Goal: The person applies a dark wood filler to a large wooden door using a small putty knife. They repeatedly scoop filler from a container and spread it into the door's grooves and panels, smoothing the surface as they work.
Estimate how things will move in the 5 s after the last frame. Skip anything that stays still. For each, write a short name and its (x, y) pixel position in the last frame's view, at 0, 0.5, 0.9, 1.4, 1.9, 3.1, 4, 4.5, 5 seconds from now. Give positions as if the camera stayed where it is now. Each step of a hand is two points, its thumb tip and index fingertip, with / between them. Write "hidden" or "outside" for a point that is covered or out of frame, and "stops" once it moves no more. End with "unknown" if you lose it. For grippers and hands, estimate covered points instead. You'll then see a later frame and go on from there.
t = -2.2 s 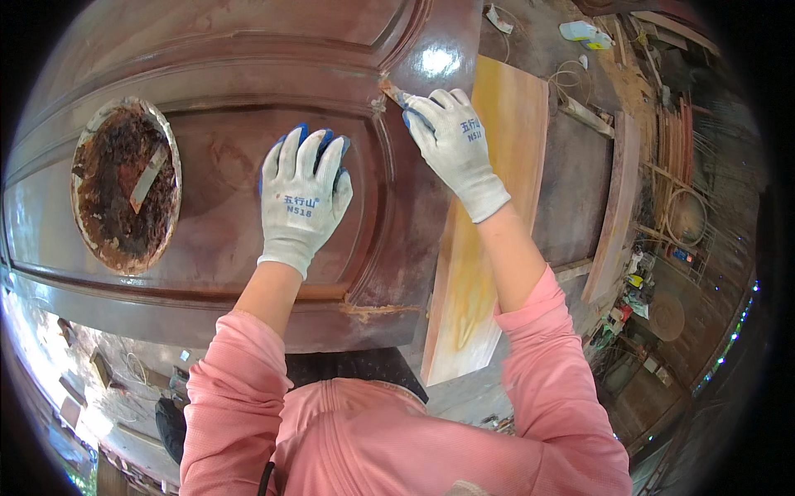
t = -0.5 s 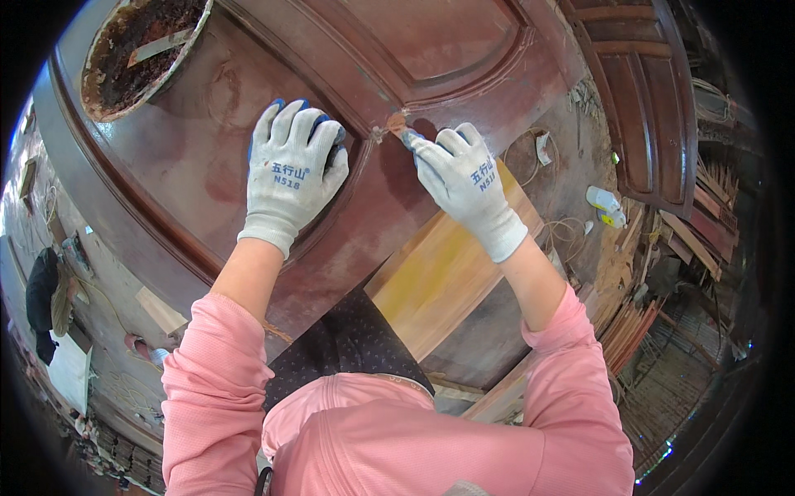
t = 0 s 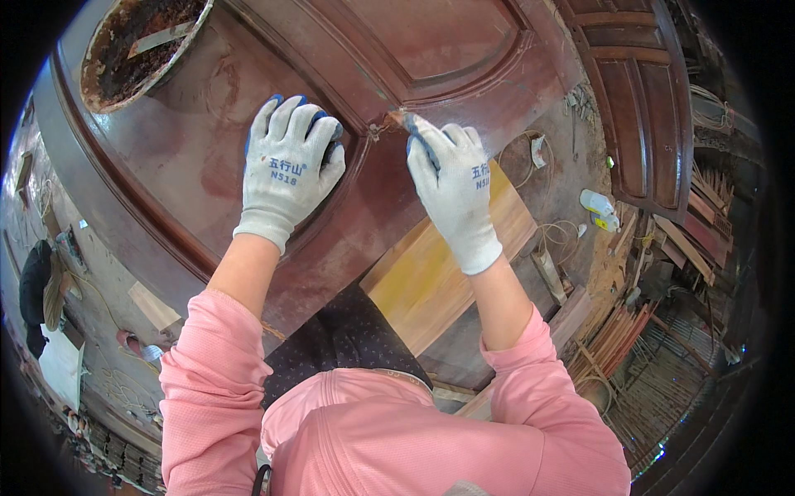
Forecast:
small putty knife: (404, 120) (403, 129) (402, 113) (391, 131) (392, 131) (380, 139) (364, 69) hidden hidden
left hand: (331, 148)/(330, 127) (333, 146)/(332, 127) (332, 145)/(331, 126) (330, 146)/(328, 127) (332, 146)/(332, 125) (336, 145)/(334, 126) (359, 153)/(352, 134) (367, 154)/(367, 139) (366, 153)/(368, 136)
right hand: (414, 146)/(410, 119) (420, 157)/(405, 135) (419, 140)/(414, 117) (404, 151)/(398, 127) (402, 162)/(392, 136) (394, 162)/(387, 138) (378, 63)/(375, 75) (170, 8)/outside (163, 15)/(172, 8)

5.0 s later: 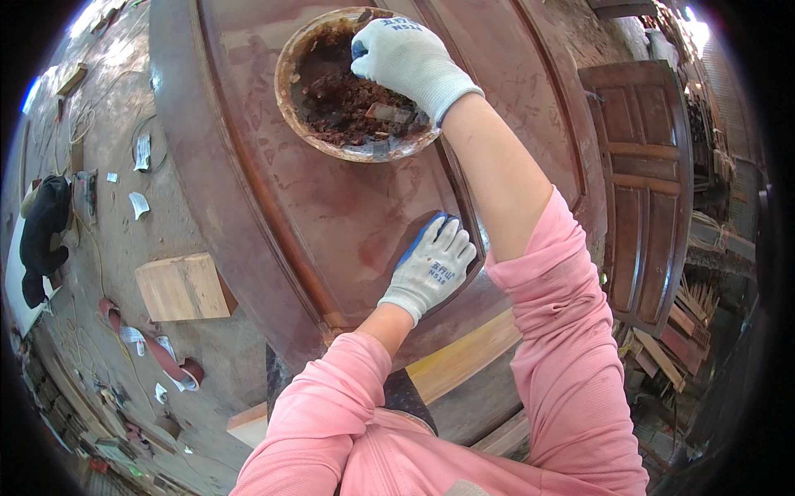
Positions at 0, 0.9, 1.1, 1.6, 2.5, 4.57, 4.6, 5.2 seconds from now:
small putty knife: hidden (494, 267) (479, 259) stops
left hand: (465, 262)/(467, 249) (452, 252)/(453, 238) (446, 249)/(451, 236) stops
right hand: (359, 62)/(363, 58) (494, 283)/(499, 267) (474, 275)/(482, 260) (472, 275)/(479, 263) (478, 275)/(484, 264) (478, 281)/(484, 272) stops

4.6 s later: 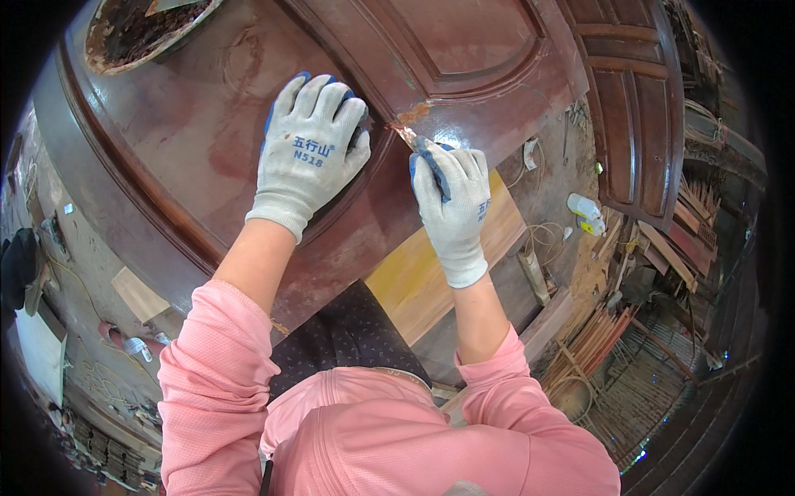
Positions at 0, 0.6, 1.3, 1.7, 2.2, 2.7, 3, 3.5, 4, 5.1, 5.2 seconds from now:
small putty knife: (412, 140) (409, 134) (409, 136) (411, 133) (408, 135) (410, 129) (406, 125) (400, 122) (411, 124) (405, 129) (413, 128)
right hand: (416, 160)/(420, 146) (412, 158)/(417, 144) (413, 156)/(417, 143) (414, 154)/(417, 139) (411, 152)/(414, 137) (416, 146)/(420, 132) (415, 136)/(420, 132) (409, 125)/(415, 123) (417, 136)/(424, 131) (413, 147)/(417, 135) (418, 146)/(424, 131)

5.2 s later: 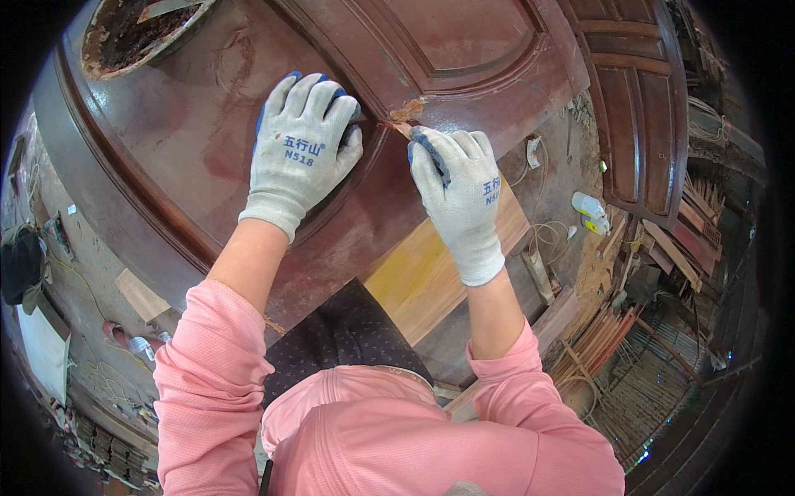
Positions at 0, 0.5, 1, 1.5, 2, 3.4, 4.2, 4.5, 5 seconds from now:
small putty knife: (407, 131) (398, 140) (400, 136) (410, 128) (428, 127) (445, 93) (432, 101) stops
left hand: (352, 127)/(346, 106) (352, 129)/(348, 106) (354, 128)/(350, 104) (353, 128)/(350, 106) (352, 129)/(349, 107) (341, 132)/(344, 108) (335, 139)/(339, 113) (334, 139)/(334, 118) (329, 140)/(325, 117)
right hand: (413, 150)/(418, 134) (399, 161)/(404, 149) (402, 158)/(404, 144) (418, 143)/(421, 129) (442, 137)/(442, 125) (466, 109)/(457, 88) (462, 118)/(440, 97) (465, 111)/(441, 90) (462, 110)/(442, 100)

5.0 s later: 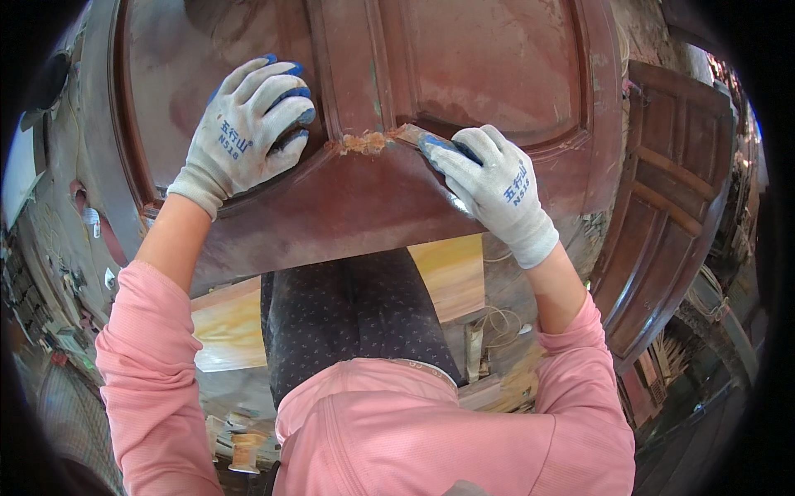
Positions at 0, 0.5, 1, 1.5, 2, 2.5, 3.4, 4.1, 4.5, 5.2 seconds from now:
small putty knife: (419, 138) (418, 133) (420, 129) (405, 132) (428, 132) (419, 138) (421, 136) (430, 127) (414, 131) (410, 156)
right hand: (444, 167)/(424, 145) (441, 159)/(425, 131) (441, 150)/(432, 125) (425, 139)/(415, 124) (450, 145)/(448, 119) (440, 151)/(435, 135) (444, 146)/(440, 135) (449, 145)/(449, 129) (442, 174)/(431, 138) (420, 188)/(416, 156)

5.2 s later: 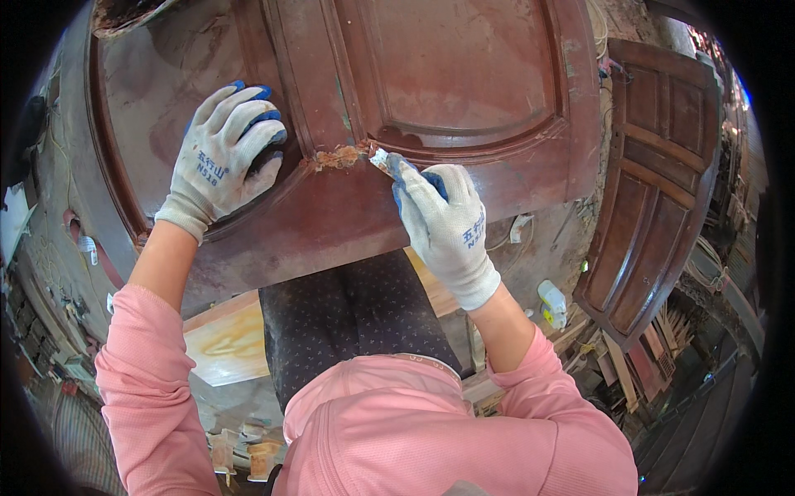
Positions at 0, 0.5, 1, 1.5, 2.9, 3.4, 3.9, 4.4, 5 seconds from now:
small putty knife: (386, 162) (384, 159) (431, 173) (454, 186) (473, 310) (493, 339) (523, 323) (566, 265) (587, 113)
round container of dark wood filler: (130, 11) (130, 11) (130, 11) (130, 11) outside outside (397, 100) (413, 72) (430, 62)
left hand: (270, 155)/(276, 127) (274, 150)/(279, 124) (271, 146)/(278, 121) (275, 147)/(282, 121) outside (208, 36)/(227, 30) (309, 164)/(326, 150) (326, 134)/(343, 126) (418, 179)/(411, 158)
right hand: (400, 193)/(392, 162) (403, 185)/(394, 157) (445, 192)/(450, 154) (464, 201)/(464, 187) (467, 330)/(471, 313) (489, 355)/(490, 338) (520, 338)/(521, 320) (564, 279)/(565, 266) (606, 131)/(598, 114)

